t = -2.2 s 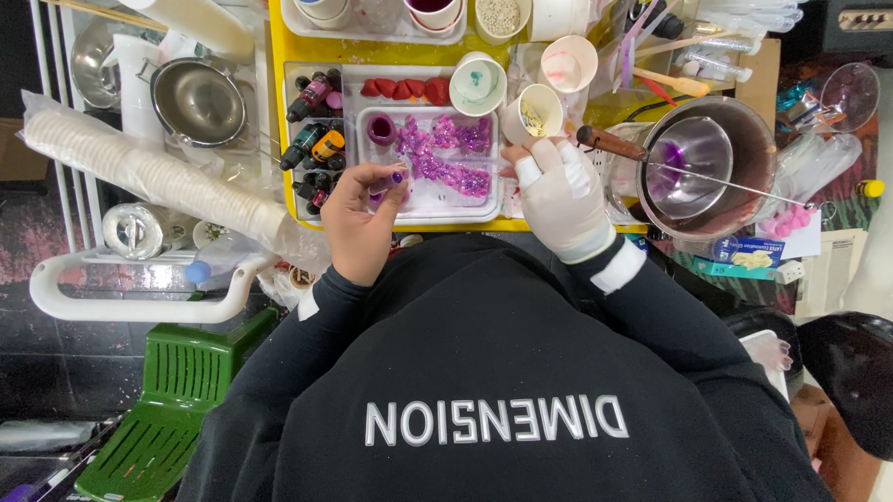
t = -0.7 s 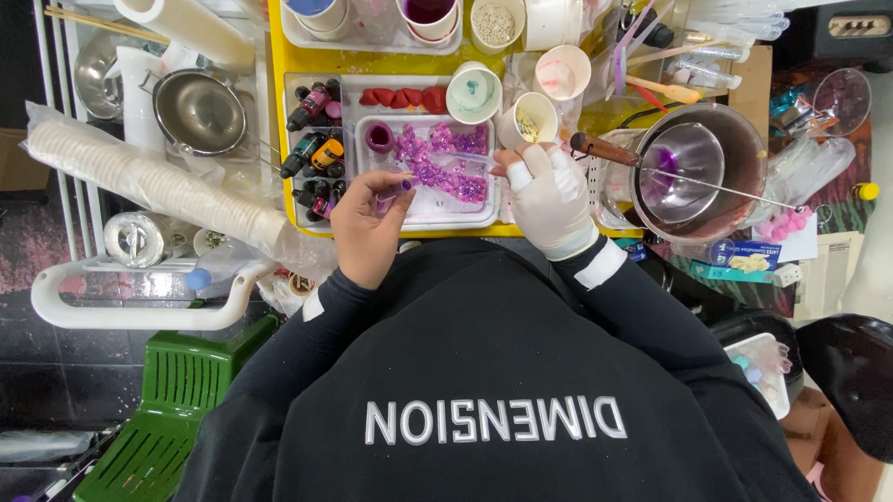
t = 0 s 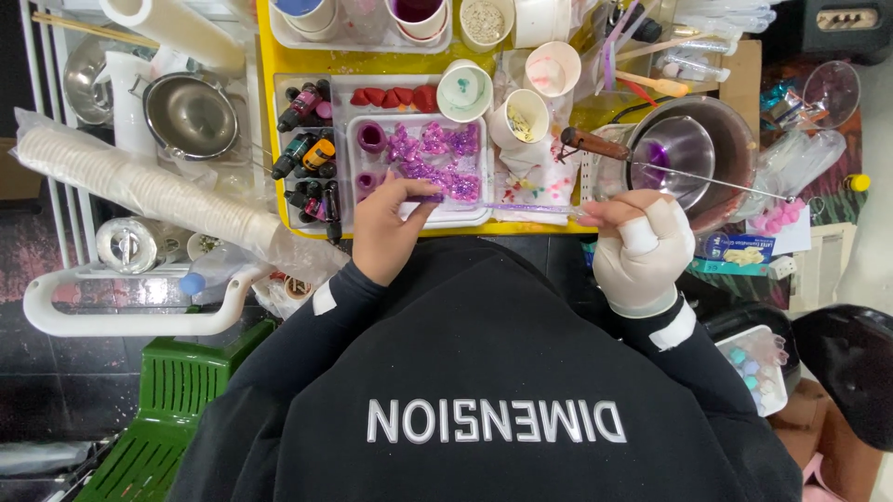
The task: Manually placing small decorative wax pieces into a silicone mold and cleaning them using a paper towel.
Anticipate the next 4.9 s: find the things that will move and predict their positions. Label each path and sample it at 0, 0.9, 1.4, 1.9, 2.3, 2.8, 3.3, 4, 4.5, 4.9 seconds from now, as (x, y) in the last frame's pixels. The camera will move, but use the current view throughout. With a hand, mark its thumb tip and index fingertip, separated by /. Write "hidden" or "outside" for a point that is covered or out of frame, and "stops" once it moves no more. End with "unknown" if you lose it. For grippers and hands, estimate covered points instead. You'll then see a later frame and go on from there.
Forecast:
purple-stained plastic pipette: (523, 208) (516, 210) (514, 205) (490, 175) (477, 180) (488, 182) (487, 182) (519, 208) (510, 207) (499, 202)
small clear tube of purple wax: (433, 199) (457, 206) (444, 202) (399, 186) (395, 190) (404, 189) (409, 189) (439, 204) stops
left hand: (431, 202)/(431, 189) (453, 210)/(455, 199) (441, 205)/(443, 192) (403, 194)/(395, 179) (400, 195)/(393, 185) (408, 196)/(400, 185) (413, 199)/(407, 185) (438, 207)/(436, 194) stops
right hand: (594, 207)/(595, 209) (566, 211)/(573, 212) (568, 212)/(565, 198) (542, 185)/(538, 170) (528, 181)/(524, 175) (541, 185)/(534, 174) (534, 187)/(528, 178) (575, 208)/(582, 208) (557, 205)/(562, 205) (542, 205)/(545, 195)

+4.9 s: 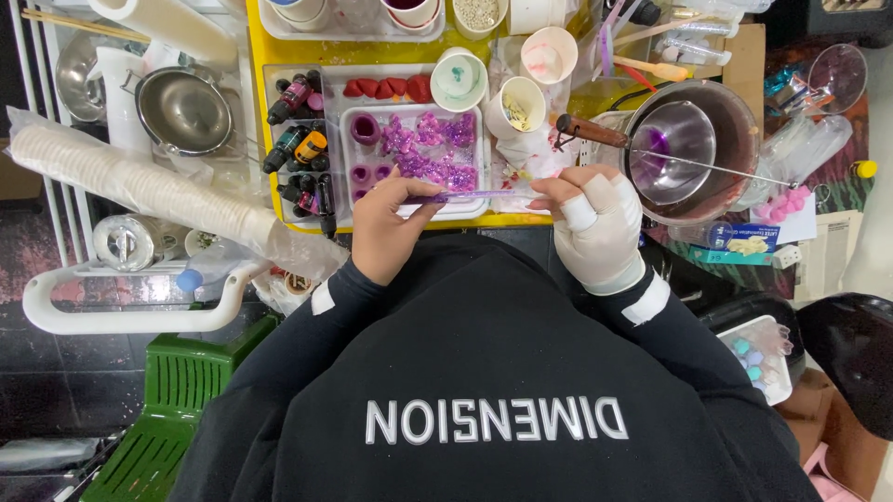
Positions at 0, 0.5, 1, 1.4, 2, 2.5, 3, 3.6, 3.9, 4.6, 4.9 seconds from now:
purple-stained plastic pipette: (494, 194) (511, 181) (476, 136) (467, 137) (485, 155) (475, 192) (483, 186) (482, 199) stops
small clear tube of purple wax: (437, 199) (411, 182) (388, 184) (393, 186) (400, 187) (404, 189) (406, 191) (410, 191) stops
left hand: (433, 202)/(436, 191) (417, 189)/(411, 176) (393, 191)/(384, 178) (398, 193)/(391, 181) (404, 195)/(398, 181) (409, 197)/(403, 183) (410, 197)/(403, 186) (414, 197)/(408, 184) stops
right hand: (538, 196)/(540, 185) (569, 189)/(569, 174) (505, 144)/(505, 131) (493, 147)/(492, 129) (513, 163)/(514, 149) (515, 193)/(514, 188) (519, 192)/(520, 183) (525, 205)/(531, 198) (518, 196)/(527, 196) (518, 198)/(526, 204) (516, 199)/(524, 205)

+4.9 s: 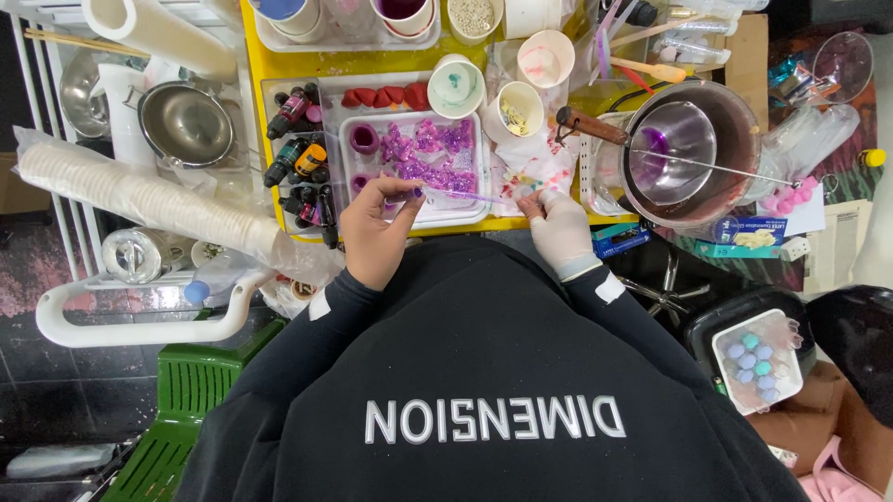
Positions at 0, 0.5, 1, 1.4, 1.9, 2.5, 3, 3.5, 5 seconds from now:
purple-stained plastic pipette: (481, 197) (549, 192) (618, 250) (752, 167) (800, 50) (683, 19) (660, 27) (687, 28) hidden
small clear tube of purple wax: (416, 192) (413, 183) (457, 180) (475, 187) (485, 179) (494, 179) (496, 179) (494, 174) (506, 215)
left hand: (419, 200)/(413, 187) (424, 192)/(415, 177) (466, 189)/(460, 175) (486, 198)/(478, 183) (495, 193)/(488, 177) (505, 191)/(496, 175) (508, 189)/(497, 174) (503, 183)/(494, 168) (499, 225)/(499, 209)
right hand: (519, 202)/(528, 207) (587, 219)/(590, 209) (613, 295)/(634, 296) (729, 217)/(736, 218) (754, 132)/(728, 116) (669, 60)/(675, 40) (655, 87)/(651, 60) (669, 180)/(681, 181) (525, 224)/(539, 215)

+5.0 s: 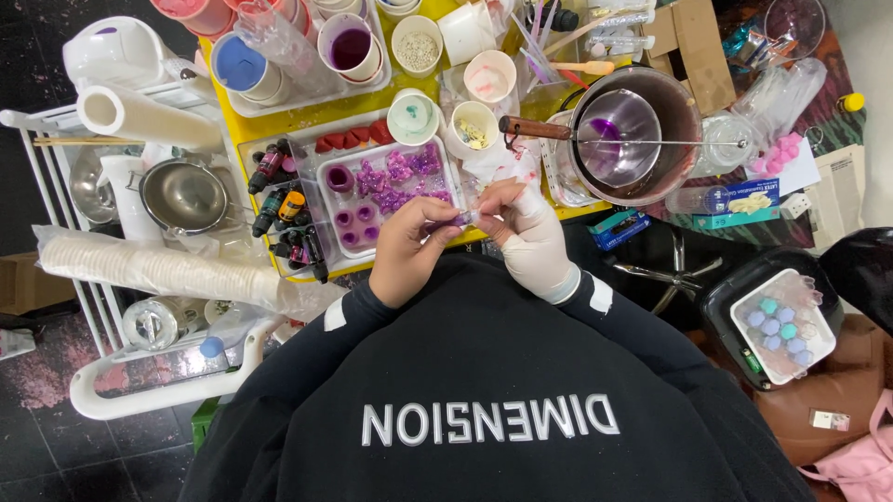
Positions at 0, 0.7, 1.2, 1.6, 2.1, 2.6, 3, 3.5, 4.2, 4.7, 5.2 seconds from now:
small clear tube of purple wax: (460, 219) (459, 234) (470, 225) (479, 219) (476, 223) (487, 221) (522, 196) (509, 207) (539, 206) (662, 41) (616, 41)
left hand: (457, 230)/(453, 215) (453, 241)/(455, 236) (466, 227)/(466, 228) (478, 220)/(485, 217) (473, 219)/(471, 211) (482, 208)/(483, 200) (514, 222)/(505, 196) (498, 225)/(490, 164) (508, 226)/(494, 163) (468, 214)/(464, 176) (460, 219)/(456, 191)
right hand: (479, 224)/(488, 212) (465, 237)/(465, 229) (479, 233)/(477, 224) (489, 232)/(488, 211) (481, 235)/(482, 217) (494, 236)/(496, 212) (524, 206)/(534, 188) (528, 194)/(505, 181) (534, 215)/(528, 199) (684, 41)/(700, 22) (647, 37)/(648, 26)

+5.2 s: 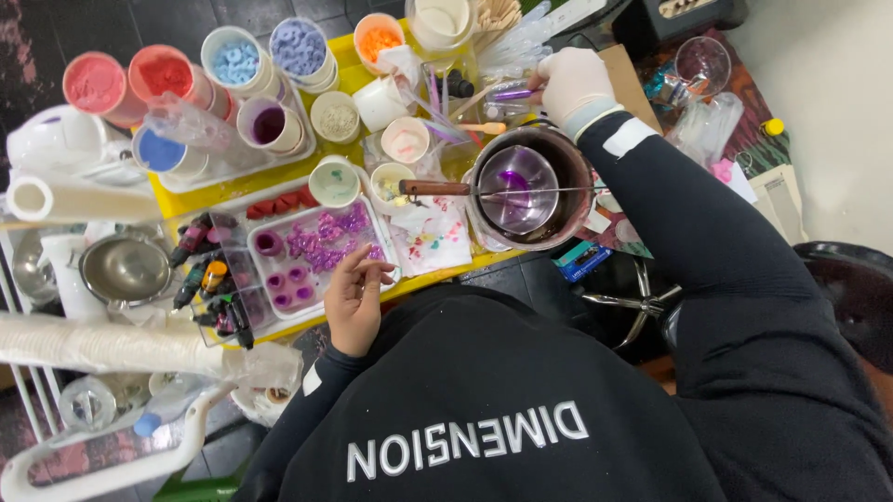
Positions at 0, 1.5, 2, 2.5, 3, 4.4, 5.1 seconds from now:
left hand: (377, 271)/(370, 246) (378, 263)/(371, 237) (374, 274)/(367, 248) (378, 269)/(376, 233) (375, 250)/(381, 217) (383, 259)/(384, 224) (265, 282)/(245, 268)
right hand: (535, 91)/(534, 81) (530, 210)/(530, 211) (455, 273)/(454, 274) (458, 262)/(455, 265) (464, 263)/(460, 265) (459, 265)/(458, 270) (415, 255)/(412, 255)

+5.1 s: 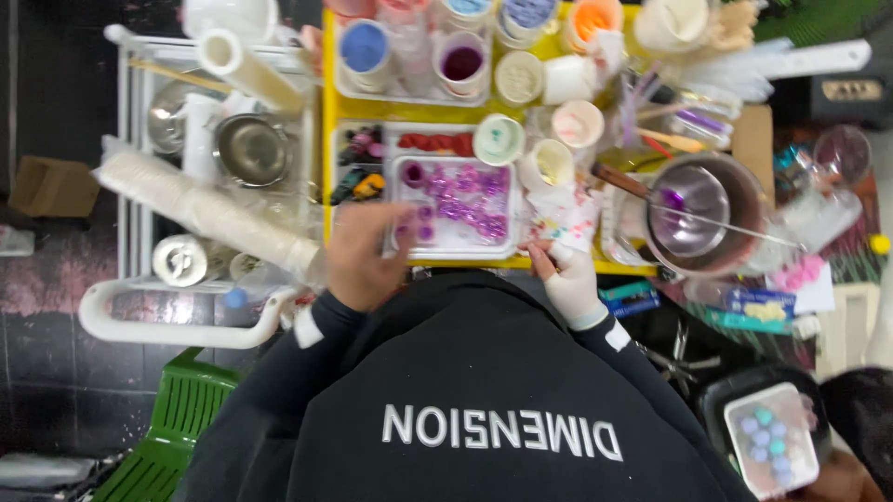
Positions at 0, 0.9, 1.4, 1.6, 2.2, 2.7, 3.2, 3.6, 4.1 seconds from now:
white paper towel roll: (251, 74) (223, 75) (348, 165) (486, 219) (489, 237) (459, 249) (449, 239) (447, 278) (465, 276)
left hand: (410, 228)/(407, 209) (253, 73)/(228, 77) (243, 192)/(194, 122) (382, 209)/(363, 140) (503, 252)/(487, 214) (419, 216)/(462, 193) (446, 198)/(466, 167) (434, 298)/(474, 224) (476, 275)/(481, 193)
right hand: (531, 249)/(524, 248) (506, 250)/(500, 246) (550, 226)/(522, 200) (575, 252)/(515, 223) (528, 303)/(524, 270) (596, 305)/(586, 289) (673, 326)/(660, 311) (609, 332)/(631, 333) (512, 284)/(518, 242)

